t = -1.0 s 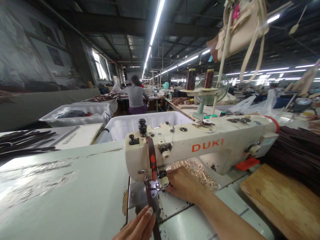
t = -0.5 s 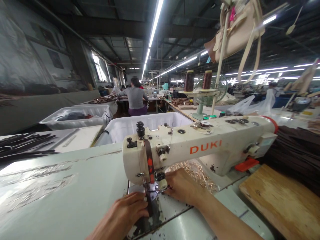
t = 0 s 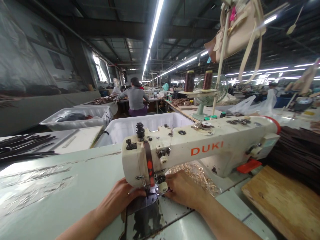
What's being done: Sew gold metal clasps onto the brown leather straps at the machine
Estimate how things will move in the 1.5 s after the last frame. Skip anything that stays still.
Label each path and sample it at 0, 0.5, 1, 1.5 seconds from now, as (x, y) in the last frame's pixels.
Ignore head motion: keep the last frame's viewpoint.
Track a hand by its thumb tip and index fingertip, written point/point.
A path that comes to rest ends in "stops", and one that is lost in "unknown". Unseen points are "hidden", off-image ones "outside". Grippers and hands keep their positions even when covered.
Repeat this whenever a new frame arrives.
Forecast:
brown leather strap with gold clasps: (147, 191) (138, 194) (134, 194) (119, 169)
left hand: (145, 191)/(147, 186) (141, 221)/(152, 185) (135, 201)/(148, 190) (129, 205)/(144, 193)
right hand: (164, 191)/(166, 194) (162, 198)/(160, 199) outside/(141, 234) (152, 232)/(147, 229)

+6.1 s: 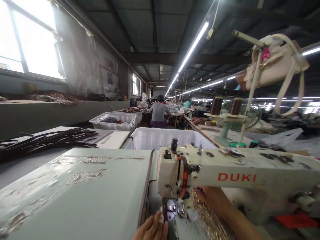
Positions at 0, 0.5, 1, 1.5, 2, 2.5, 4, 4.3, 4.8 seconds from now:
brown leather strap with gold clasps: hidden hidden (166, 218) (166, 221) (166, 221) (166, 223) (167, 234) (167, 237) hidden

